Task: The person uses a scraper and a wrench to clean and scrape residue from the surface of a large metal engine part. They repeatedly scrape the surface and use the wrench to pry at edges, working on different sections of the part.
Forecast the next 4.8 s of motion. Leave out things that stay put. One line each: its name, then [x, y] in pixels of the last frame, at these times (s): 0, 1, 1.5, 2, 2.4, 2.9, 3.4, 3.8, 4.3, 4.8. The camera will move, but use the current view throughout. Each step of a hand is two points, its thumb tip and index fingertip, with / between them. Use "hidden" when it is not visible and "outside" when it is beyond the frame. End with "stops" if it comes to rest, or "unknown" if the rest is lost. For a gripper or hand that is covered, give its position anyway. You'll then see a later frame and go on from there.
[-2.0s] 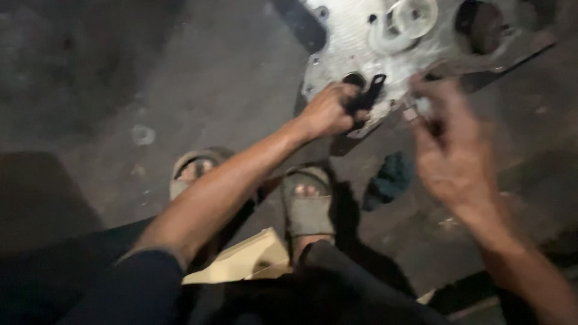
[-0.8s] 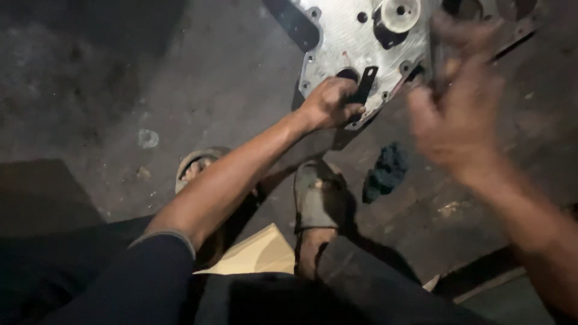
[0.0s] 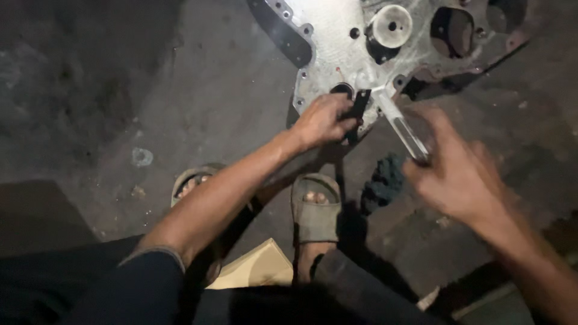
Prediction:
silver open-end wrench: [402, 128] [401, 110] [415, 101] [428, 121] [453, 128] [457, 116] [472, 93] [476, 92] [460, 107] [463, 107]
black flat scraper blade: [358, 109] [365, 112] [370, 110] [367, 95] [404, 73] [405, 93] [411, 87] [408, 95] [405, 97] [407, 101]
left hand: [353, 122]/[350, 111] [349, 131]/[351, 116] [364, 131]/[354, 122] [365, 115]/[353, 108] [395, 100]/[403, 87] [395, 101]/[409, 80] [390, 102]/[398, 86] [397, 111]/[403, 90] [390, 113]/[402, 92] [390, 115]/[392, 101]
right hand: [410, 169]/[419, 114] [404, 161]/[413, 129] [405, 162]/[418, 131] [433, 169]/[442, 147] [452, 174]/[461, 149] [463, 164]/[477, 141] [460, 145]/[483, 129] [458, 141]/[480, 122] [459, 149]/[475, 128] [453, 157]/[471, 139]

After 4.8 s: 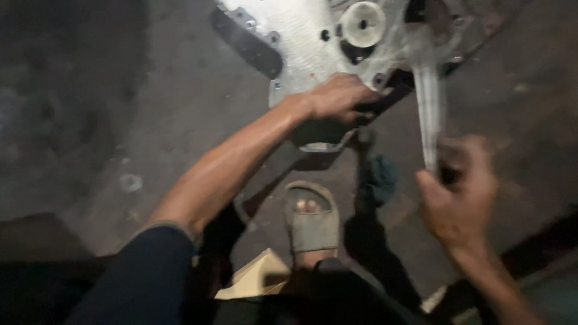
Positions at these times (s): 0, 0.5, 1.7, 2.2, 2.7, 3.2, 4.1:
silver open-end wrench: [429, 113] [410, 128] [417, 131] [414, 137] [420, 139] [460, 158] [431, 168]
black flat scraper blade: [387, 99] [379, 109] [381, 109] [380, 107] [370, 107] [400, 92] [421, 88]
left hand: [370, 116]/[372, 100] [347, 118]/[367, 107] [362, 128]/[372, 108] [358, 133]/[365, 121] [357, 123]/[359, 107] [380, 99]/[375, 86] [404, 87]/[409, 80]
right hand: [424, 166]/[440, 146] [412, 172]/[429, 148] [409, 182]/[420, 147] [415, 195]/[425, 169] [413, 171]/[418, 150] [447, 199]/[463, 184] [416, 207]/[429, 192]

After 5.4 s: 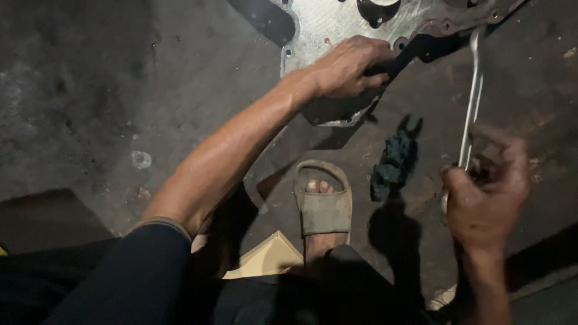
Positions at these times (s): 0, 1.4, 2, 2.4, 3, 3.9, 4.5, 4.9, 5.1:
silver open-end wrench: [471, 113] [451, 80] [450, 90] [402, 83] [395, 79] [414, 85] [395, 91] [388, 91] [384, 94]
black flat scraper blade: [401, 61] [399, 68] [391, 48] [368, 78] [366, 80] [369, 71] [366, 95] [357, 96] [357, 94]
left hand: [385, 80]/[395, 58] [374, 93]/[381, 75] [376, 80]/[372, 65] [365, 96]/[361, 85] [364, 95]/[354, 87] [369, 95]/[364, 87] [372, 106]/[368, 92] [362, 103]/[357, 94] [370, 98]/[359, 88]
right hand: [450, 163]/[467, 134] [438, 136]/[456, 101] [445, 143]/[459, 114] [420, 148]/[425, 125] [410, 148]/[419, 107] [445, 140]/[446, 113] [405, 168]/[416, 132] [416, 155]/[418, 123] [417, 154]/[419, 130]

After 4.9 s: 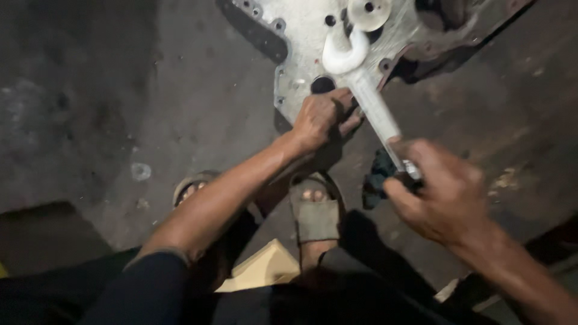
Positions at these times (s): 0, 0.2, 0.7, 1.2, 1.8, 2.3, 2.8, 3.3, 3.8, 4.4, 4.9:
silver open-end wrench: [374, 108] [371, 110] [371, 105] [391, 93] [401, 86] [375, 103] [398, 98] [378, 104] [378, 104] [409, 84] [386, 94]
black flat scraper blade: [349, 110] [349, 108] [349, 107] [347, 95] [362, 95] [349, 112] [342, 89] [351, 109] [353, 109] [356, 103] [354, 103]
left hand: [354, 116]/[349, 108] [361, 112]/[351, 102] [361, 116]/[352, 106] [357, 111]/[347, 107] [361, 117]/[348, 106] [359, 114]/[360, 102] [353, 116]/[345, 106] [351, 124]/[339, 118] stops
right hand: [401, 166]/[402, 137] [402, 164]/[403, 142] [397, 174]/[403, 149] [424, 156]/[421, 130] [411, 150]/[423, 120] [399, 170]/[402, 145] [430, 162]/[433, 133] [406, 170]/[405, 145] [397, 176]/[403, 147] [435, 155]/[437, 124] [398, 165]/[403, 140]

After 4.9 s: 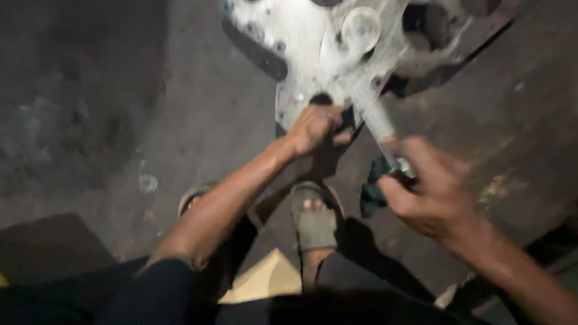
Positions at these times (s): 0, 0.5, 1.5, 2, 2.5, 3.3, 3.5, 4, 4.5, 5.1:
silver open-end wrench: [372, 110] [391, 98] [369, 126] [400, 136] [405, 147] [393, 115] [371, 127] [364, 121] [363, 125] [385, 122]
black flat scraper blade: [347, 117] [349, 111] [340, 128] [350, 90] [346, 109] [349, 114] [344, 119] [347, 117] [341, 118] [354, 117]
left hand: [345, 137]/[337, 129] [349, 134]/[336, 126] [340, 146]/[339, 127] [349, 118]/[338, 114] [350, 130]/[342, 105] [340, 135]/[344, 122] [341, 135]/[335, 120] [346, 133]/[342, 114] [346, 135]/[343, 115] [347, 135]/[343, 123]
right hand: [386, 173]/[389, 151] [413, 150]/[416, 132] [399, 167]/[402, 149] [418, 177]/[420, 163] [417, 185]/[420, 172] [388, 173]/[387, 137] [385, 168]/[385, 139] [382, 166]/[386, 140] [386, 157]/[395, 133] [400, 159]/[406, 139]

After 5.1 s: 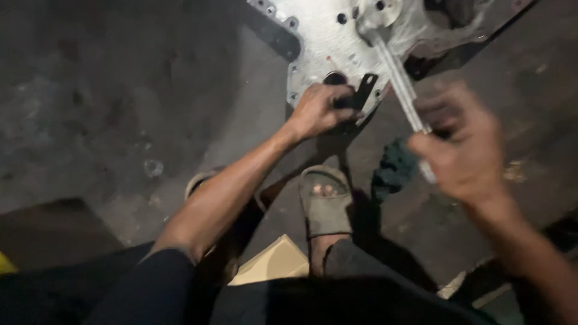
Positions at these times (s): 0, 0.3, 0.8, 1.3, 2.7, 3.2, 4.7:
silver open-end wrench: [403, 90] [423, 81] [366, 105] [384, 78] [364, 103] [450, 80] [397, 55]
black flat scraper blade: [363, 92] [354, 85] [341, 105] [353, 95] [345, 106] [350, 66] [371, 74]
left hand: [356, 111]/[352, 98] [355, 106]/[349, 97] [358, 105]/[353, 102] [355, 113]/[343, 110] [360, 110]/[349, 103] [362, 80]/[352, 84] [385, 70]/[374, 67]
right hand: [418, 129]/[425, 107] [428, 123]/[435, 109] [393, 153]/[397, 128] [403, 141]/[410, 119] [384, 152]/[392, 128] [460, 140]/[474, 121] [426, 102]/[421, 75]

